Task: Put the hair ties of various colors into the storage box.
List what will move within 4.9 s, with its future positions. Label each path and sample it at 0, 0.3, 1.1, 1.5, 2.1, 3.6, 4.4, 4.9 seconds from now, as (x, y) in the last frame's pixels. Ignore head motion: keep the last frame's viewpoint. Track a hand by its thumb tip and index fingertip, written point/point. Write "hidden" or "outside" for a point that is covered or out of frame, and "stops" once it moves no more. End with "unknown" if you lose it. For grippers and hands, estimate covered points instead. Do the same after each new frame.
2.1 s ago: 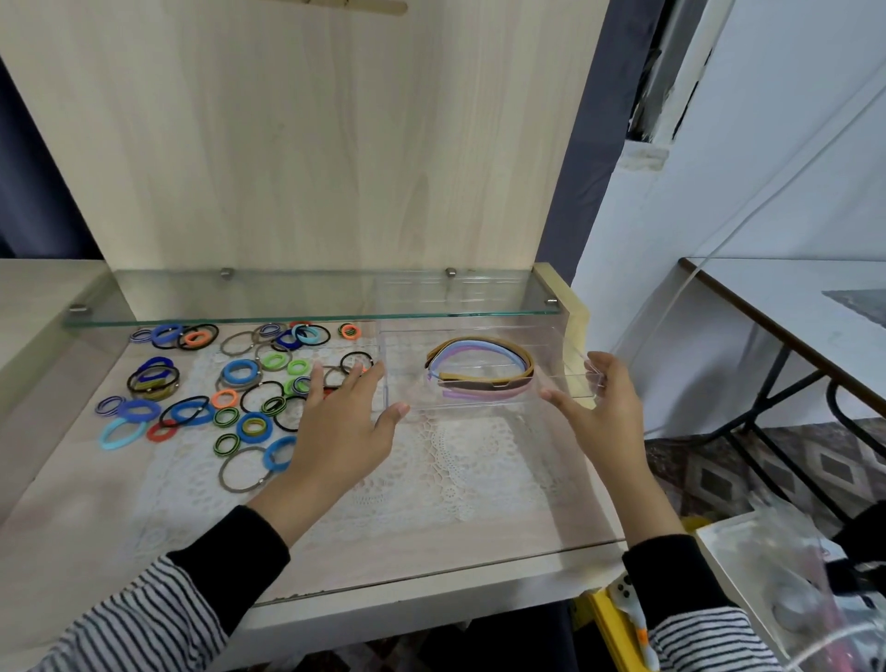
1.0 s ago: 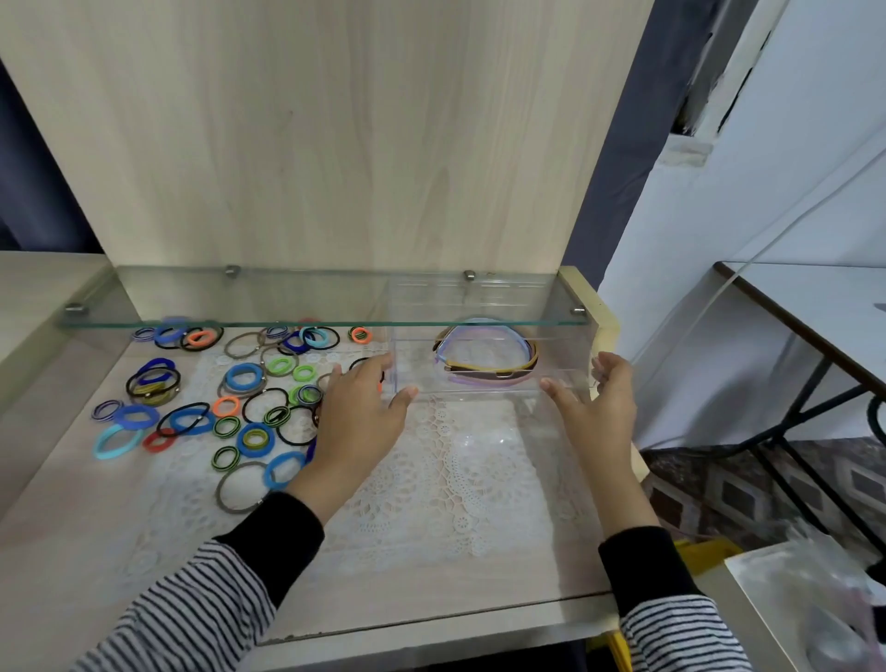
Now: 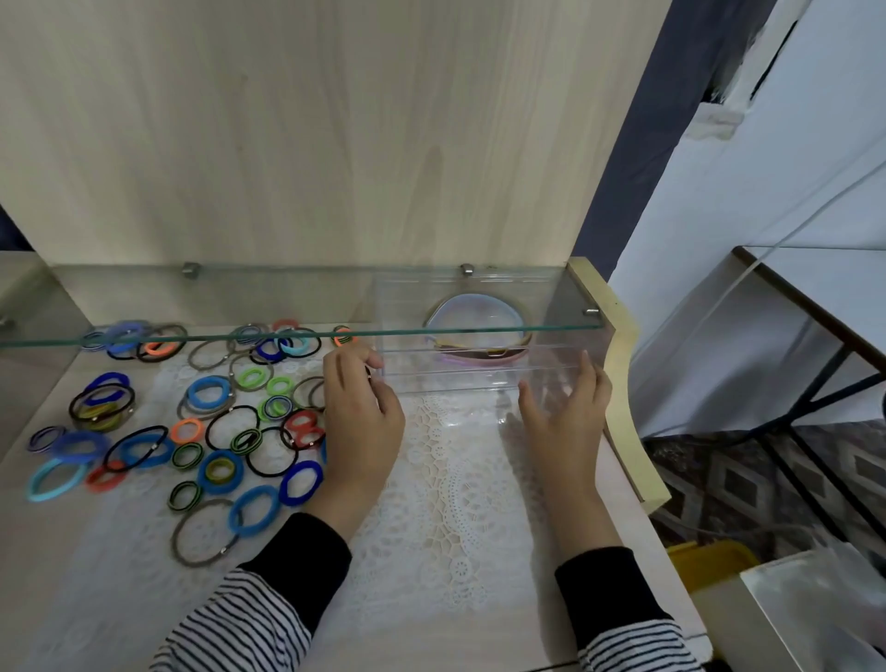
clear plastic drawer: (478, 391) (475, 389) (471, 389) (475, 392) (480, 405) (494, 467) (490, 456) (490, 456)
left hand: (370, 382)/(376, 364) (374, 377)/(384, 365) (378, 389)/(394, 362) (380, 392)/(390, 365) (384, 396)/(388, 370) (398, 466)/(382, 402) (411, 464)/(395, 399) (266, 501)/(268, 442)
right hand: (527, 380)/(586, 348) (533, 387)/(579, 348) (481, 413)/(489, 373) (490, 408)/(490, 377) (521, 425)/(501, 410) (578, 447)/(594, 422) (585, 435)/(605, 407) (377, 434)/(383, 390)

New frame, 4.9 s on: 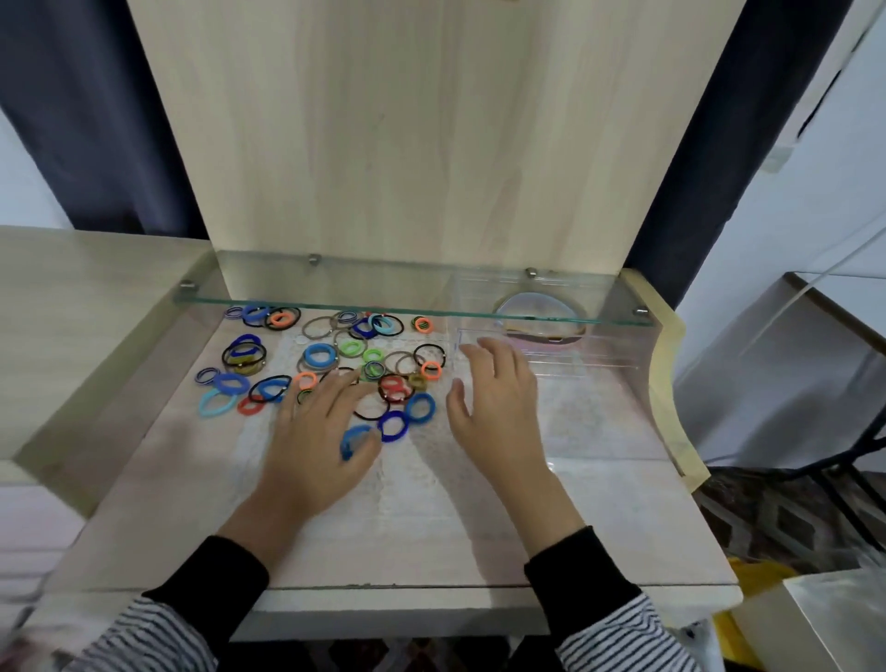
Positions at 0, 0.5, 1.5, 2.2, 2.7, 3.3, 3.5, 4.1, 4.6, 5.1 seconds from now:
dark blue hair tie: (392, 425) (389, 428) (482, 374) (537, 416) stops
sky blue hair tie: (357, 442) (358, 441) (428, 387) (494, 400) (493, 396) stops
sky blue hair tie: (419, 407) (419, 407) (419, 407) (419, 407) (419, 407) (414, 406) (420, 400) (543, 373) (564, 395) hidden
thin black hair tie: (396, 389) (396, 389) (396, 389) (396, 389) (396, 389) (393, 392) (400, 389) (489, 397) (500, 414) (499, 416)
left hand: (373, 431)/(371, 391) (360, 461)/(357, 448) (418, 394)/(421, 389) (486, 394)/(488, 396) (397, 392)/(400, 385) (384, 411)/(383, 408) (387, 399)/(389, 396) (474, 393)/(478, 394) (490, 405)/(491, 407) (420, 381)/(426, 374)
right hand: (461, 386)/(466, 355) (399, 439)/(390, 416) (491, 389)/(485, 380) (542, 415)/(534, 417) (449, 388)/(447, 380) (426, 436)/(428, 433) (428, 417)/(430, 413) (546, 378)/(544, 379) (566, 394)/(562, 395) (499, 373)/(496, 361)

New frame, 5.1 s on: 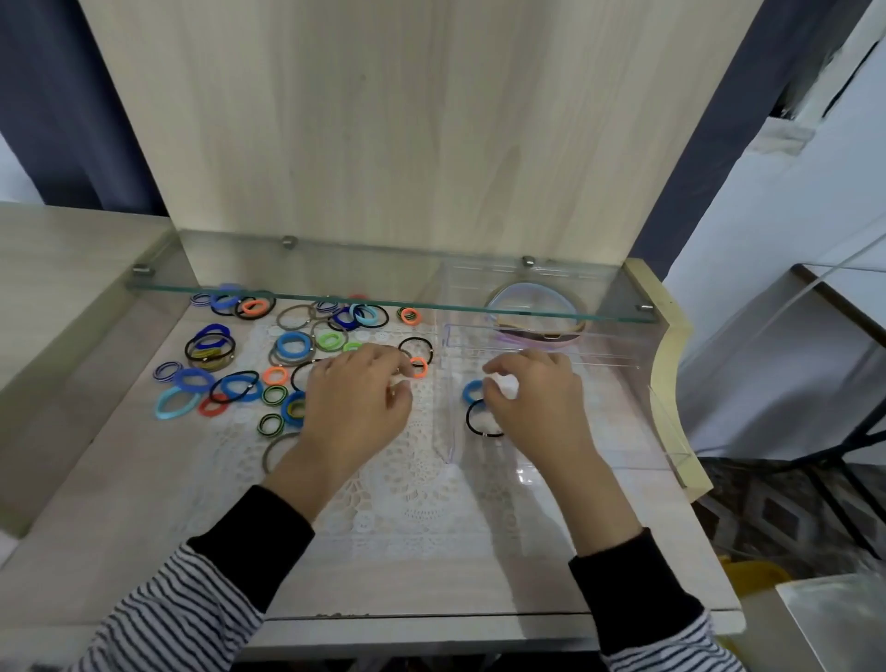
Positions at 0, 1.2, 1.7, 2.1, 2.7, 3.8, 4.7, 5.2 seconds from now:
thin black hair tie: hidden (342, 394) (464, 377) (522, 384) (520, 395) stops
small red hair tie: hidden (382, 402) (506, 377) (580, 416) (574, 435) stops
small blue-grey striped hair tie: (351, 372) (351, 372) (351, 372) (351, 372) (351, 372) (348, 379) (516, 416) (533, 431)
small mustard hair tie: (402, 387) (402, 387) (402, 387) (402, 387) (402, 387) hidden (580, 385) (589, 400)
left hand: (403, 382)/(409, 373) (339, 388)/(337, 394) (458, 372)/(454, 379) (518, 379)/(517, 377) (515, 391)/(514, 391) (357, 382)/(352, 374) (533, 417)/(530, 416) (539, 432)/(543, 427)
right hand: (490, 375)/(486, 361) (399, 415)/(396, 406) (501, 372)/(506, 379) (577, 409)/(577, 412) (563, 427)/(570, 424) (407, 386)/(402, 379) (587, 377)/(579, 379) (593, 387)/(592, 387)

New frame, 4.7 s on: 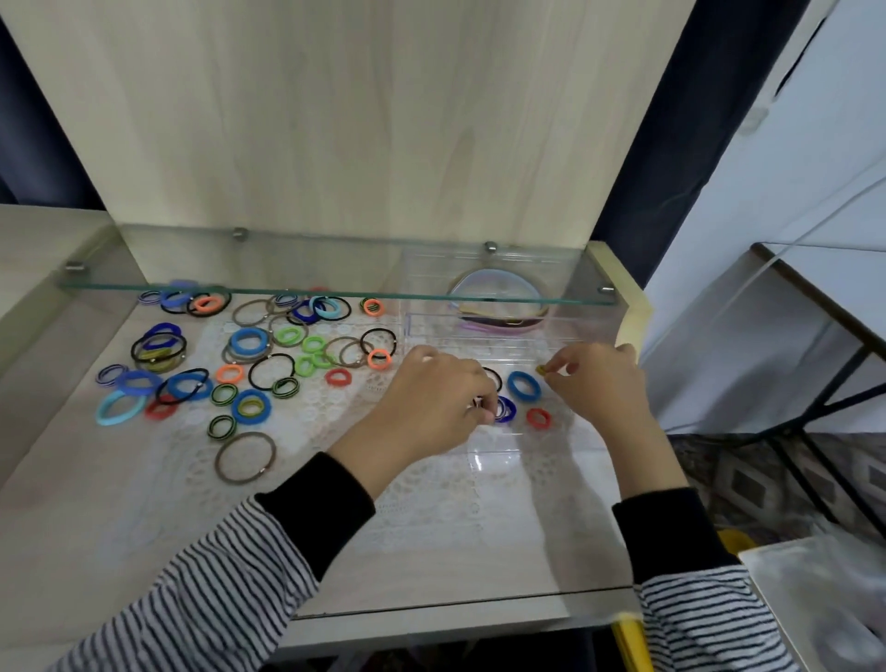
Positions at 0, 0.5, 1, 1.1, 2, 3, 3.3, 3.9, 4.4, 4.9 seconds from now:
small blue-grey striped hair tie: (478, 403) (496, 418) stops
small mustard hair tie: (544, 370) (553, 384) stops
small dark green hair tie: (285, 388) (285, 388) hidden hidden hidden (510, 379) stops
small red hair tie: (338, 377) (338, 377) (337, 379) (337, 380) (337, 384) (557, 386) (566, 406) stops
left hand: (496, 404)/(493, 403) (503, 418)/(507, 414) (377, 356)/(388, 347) (341, 367)/(343, 347) (285, 393)/(284, 391) (507, 379)/(507, 376) (512, 377)/(513, 375) (425, 370)/(429, 360) (273, 413)/(257, 392) (268, 421)/(236, 425)
right hand: (550, 361)/(543, 364) (556, 371)/(557, 371) (453, 360)/(459, 327) (413, 362)/(421, 328) (351, 385)/(343, 376) (573, 383)/(564, 384) (569, 396)/(568, 397) (497, 362)/(492, 353) (324, 380)/(326, 356) (309, 397)/(313, 392)

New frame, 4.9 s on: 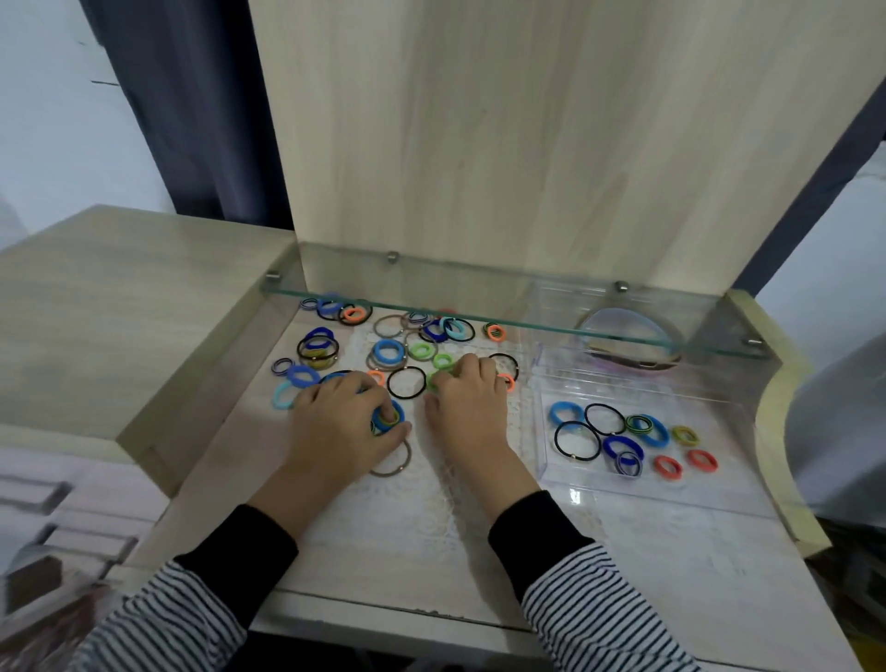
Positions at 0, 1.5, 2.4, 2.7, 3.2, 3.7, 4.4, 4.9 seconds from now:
sky blue hair tie: (386, 416) (403, 401) (609, 450) (611, 462) stops
small light green hair tie: (433, 381) (439, 391) (690, 424) (702, 434) stops
small dark green hair tie: (365, 426) (365, 426) (365, 426) (365, 426) (365, 426) (365, 426) (366, 412) (376, 395)
small olive hair tie: (386, 416) (386, 416) (386, 416) (386, 416) (386, 416) (386, 416) (410, 417) (447, 409)
left hand: (408, 426)/(380, 425) (397, 373)/(393, 376) (608, 416)/(605, 417) (617, 428)/(613, 425) (481, 400)/(480, 386) (363, 431)/(371, 407) (366, 425)/(359, 422) (374, 401)/(369, 404)
right hand: (438, 410)/(443, 406) (455, 414)/(451, 407) (705, 425)/(698, 422) (722, 434)/(715, 429) (554, 398)/(550, 390) (418, 419)/(402, 395) (416, 423)/(409, 414) (459, 416)/(451, 409)

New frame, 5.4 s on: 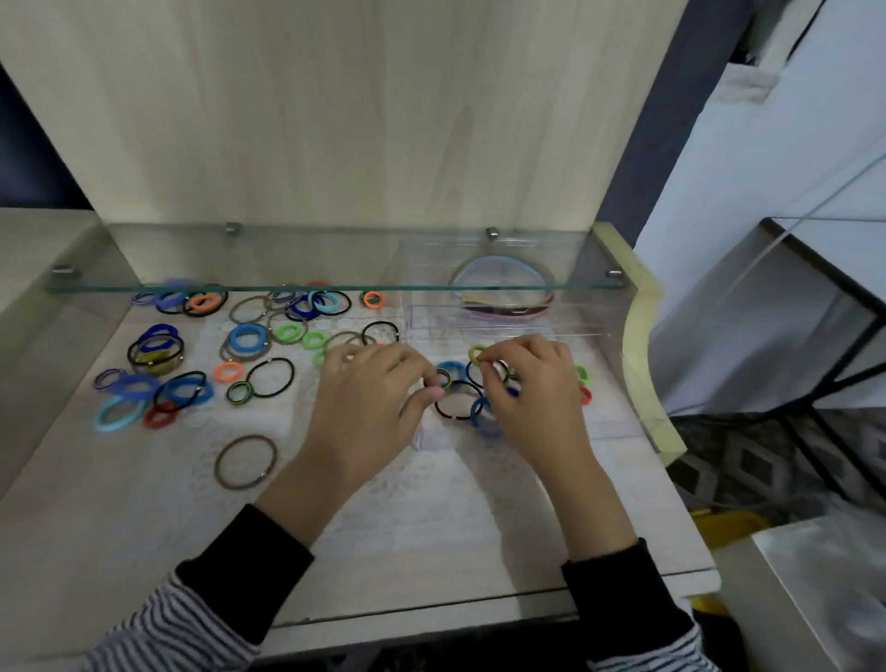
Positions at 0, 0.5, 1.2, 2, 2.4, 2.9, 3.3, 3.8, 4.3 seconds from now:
small dark green hair tie: (438, 380) (479, 389) (475, 393) (470, 398) stops
small olive hair tie: (479, 355) (580, 394) stops
thin black hair tie: (270, 377) (270, 377) (270, 377) (270, 377) (270, 377) (270, 377) (274, 380) (271, 370) (449, 362)
thin tan hair tie: (343, 346) (343, 346) (343, 346) (343, 346) (332, 353) (334, 350) (328, 359) (333, 370) (555, 363)
left hand: (437, 386)/(430, 389) (479, 381)/(470, 385) (344, 381)/(340, 364) (246, 364)/(243, 356) (252, 367)/(253, 367) (249, 361)/(257, 361) (260, 358)/(264, 348) (257, 350)/(262, 345) (442, 365)/(447, 363)
right hand: (486, 364)/(482, 360) (580, 380)/(580, 385) (422, 368)/(423, 351) (352, 373)/(357, 360) (336, 373)/(335, 364) (344, 376)/(343, 365) (333, 377)/(335, 372) (339, 367)/(341, 366) (566, 371)/(565, 365)

